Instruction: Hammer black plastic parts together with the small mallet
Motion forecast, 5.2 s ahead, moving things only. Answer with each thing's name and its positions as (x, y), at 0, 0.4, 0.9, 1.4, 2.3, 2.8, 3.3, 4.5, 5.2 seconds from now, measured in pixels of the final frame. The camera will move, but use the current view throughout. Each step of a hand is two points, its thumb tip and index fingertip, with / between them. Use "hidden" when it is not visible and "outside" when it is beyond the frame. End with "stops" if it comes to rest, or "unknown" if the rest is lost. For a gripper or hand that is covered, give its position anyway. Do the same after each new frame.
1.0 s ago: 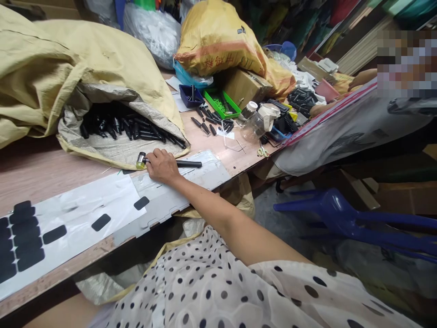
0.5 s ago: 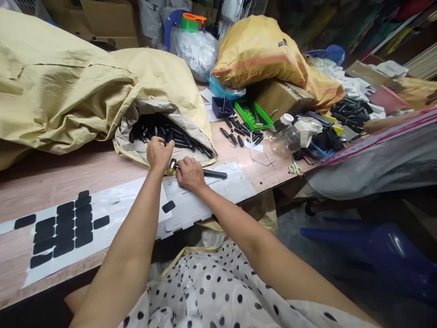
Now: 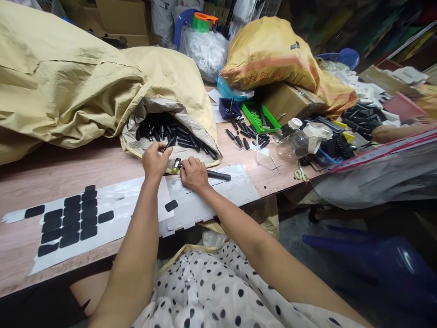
small mallet with black handle: (201, 172) (204, 172) (200, 209) (193, 215) (196, 173) (196, 171) (195, 172) (195, 173) (196, 189)
black plastic part: (169, 145) (153, 210) (155, 209) (154, 210) (158, 208) (171, 244) hidden hidden hidden
left hand: (169, 151)/(168, 151) (154, 212)/(154, 209) (157, 211)/(158, 207) (157, 212)/(159, 210) (156, 209)/(156, 208) (171, 245)/(176, 241) unknown
right hand: (181, 169)/(181, 166) (187, 169)/(187, 167) (181, 203)/(173, 193) (175, 211)/(161, 202) (183, 167)/(176, 163) (181, 168)/(176, 163) (181, 169)/(177, 164) (181, 170)/(177, 165) (180, 181)/(171, 176)

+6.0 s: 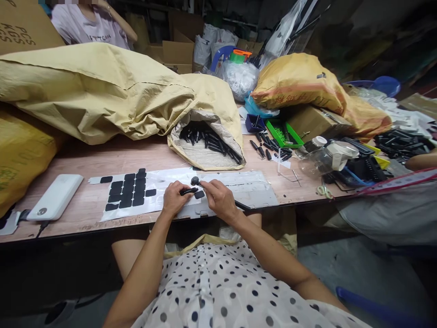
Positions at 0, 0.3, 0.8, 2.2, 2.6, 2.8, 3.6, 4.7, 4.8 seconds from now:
small mallet with black handle: (221, 195) (224, 192) (228, 176) (230, 175) (231, 174) (230, 172) (229, 173) (214, 204) (215, 201)
left hand: (189, 193)/(190, 191) (188, 194)/(190, 191) (186, 194)/(190, 190) (193, 235)/(196, 234) (212, 158)/(214, 157) (214, 151)/(216, 149) (189, 192)/(189, 190) (186, 194)/(183, 194) (186, 194)/(184, 194)
right hand: (205, 190)/(196, 184) (209, 183)/(201, 177) (215, 170)/(210, 166) (213, 170)/(210, 166) (213, 171)/(210, 167) (213, 172)/(210, 168) (214, 171)/(211, 167) (197, 194)/(187, 189) (199, 192)/(190, 186)

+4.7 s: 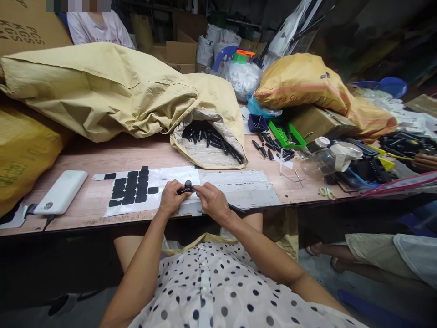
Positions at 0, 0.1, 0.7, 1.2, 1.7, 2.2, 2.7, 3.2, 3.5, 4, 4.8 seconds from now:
small mallet with black handle: (215, 200) (217, 198) (227, 171) (225, 169) (226, 168) (226, 168) (223, 168) (223, 168) (223, 168) (223, 168) (221, 173)
black plastic part: hidden hidden hidden hidden hidden hidden hidden hidden hidden (191, 168) (190, 188)
left hand: (188, 191)/(185, 192) (187, 191)/(186, 191) (188, 193)/(187, 191) (191, 195)/(191, 195) (186, 229)/(187, 230) (205, 225)/(208, 229) (191, 194)/(192, 196) (190, 194)/(193, 197) (190, 194)/(193, 196) (189, 192)/(190, 194) (188, 189)/(189, 187)
right hand: (198, 191)/(189, 187) (201, 190)/(191, 184) (214, 165)/(208, 162) (211, 165)/(208, 162) (211, 165)/(208, 163) (212, 165)/(208, 161) (244, 143)/(239, 148) (234, 141)/(241, 136) (240, 141)/(237, 143) (240, 153)/(238, 154) (209, 173)/(209, 171)

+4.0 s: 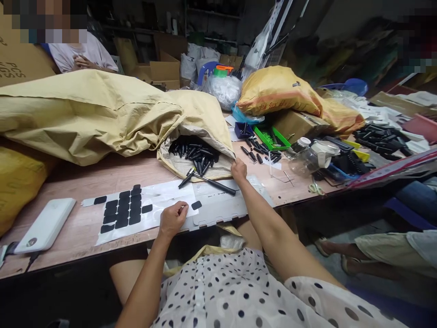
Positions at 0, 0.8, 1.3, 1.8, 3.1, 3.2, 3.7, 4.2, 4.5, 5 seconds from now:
small mallet with black handle: (212, 182) (215, 185) (211, 217) (212, 220) (223, 197) (223, 197) (223, 195) (224, 195) (224, 196) (214, 208)
black plastic part: (186, 181) (186, 201) (183, 206) (183, 206) (188, 246) hidden hidden hidden hidden hidden
black plastic part: hidden hidden (192, 169) (192, 169) (192, 169) (192, 169) (192, 169) (190, 166) (186, 195) (183, 201)
left hand: (185, 206)/(187, 208) (185, 203)/(185, 201) (185, 207)/(185, 205) (184, 207)/(185, 206) (191, 244)/(192, 245) (186, 245)/(186, 247) (199, 192)/(200, 197) (191, 170)/(190, 171) (186, 196)/(186, 193) (184, 203)/(184, 200)
right hand: (232, 161)/(230, 161) (204, 183)/(204, 182) (208, 212)/(198, 202) (207, 216)/(196, 203) (215, 194)/(209, 187) (215, 194)/(209, 187) (215, 195)/(209, 188) (215, 196)/(209, 188) (215, 195)/(209, 188) (209, 203)/(200, 195)

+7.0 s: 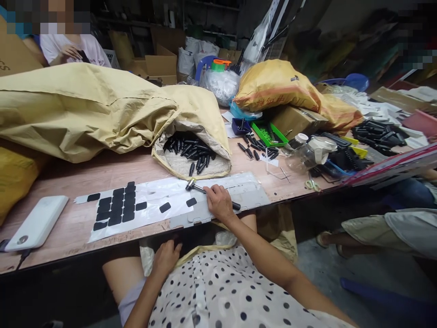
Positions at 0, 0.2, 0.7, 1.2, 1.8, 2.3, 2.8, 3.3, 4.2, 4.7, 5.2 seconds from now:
small mallet with black handle: (214, 196) (213, 197) (213, 196) (214, 196) (216, 196) (205, 206) (203, 211) (210, 202) (214, 200) stops
black plastic part: hidden hidden hidden (168, 169) (175, 200) (175, 200) (174, 200) (177, 199) (185, 241) hidden hidden
right hand: (208, 194)/(202, 188) (208, 195)/(202, 188) (208, 194)/(201, 189) (208, 195)/(202, 189) (209, 194)/(203, 189) (201, 203)/(192, 195) (197, 208)/(188, 201) (206, 200)/(197, 193) (208, 198)/(202, 192) stops

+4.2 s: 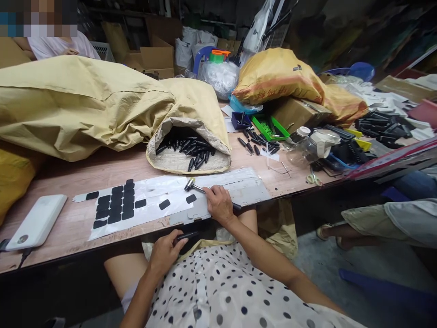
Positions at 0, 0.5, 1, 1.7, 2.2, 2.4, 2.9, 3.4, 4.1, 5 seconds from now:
small mallet with black handle: (214, 196) (214, 195) (213, 196) (213, 198) (206, 209) (209, 206) (216, 192) stops
black plastic part: (191, 165) (191, 165) (188, 162) (178, 199) (176, 199) (177, 199) (178, 199) (176, 200) hidden hidden
left hand: (184, 239)/(184, 239) (191, 190)/(191, 191) (187, 166)/(187, 165) (178, 200)/(179, 197) stops
right hand: (207, 194)/(201, 188) (206, 194)/(201, 188) (206, 194)/(200, 188) (207, 195)/(199, 189) (199, 206)/(190, 200) (202, 204)/(193, 195) (210, 189)/(203, 184) stops

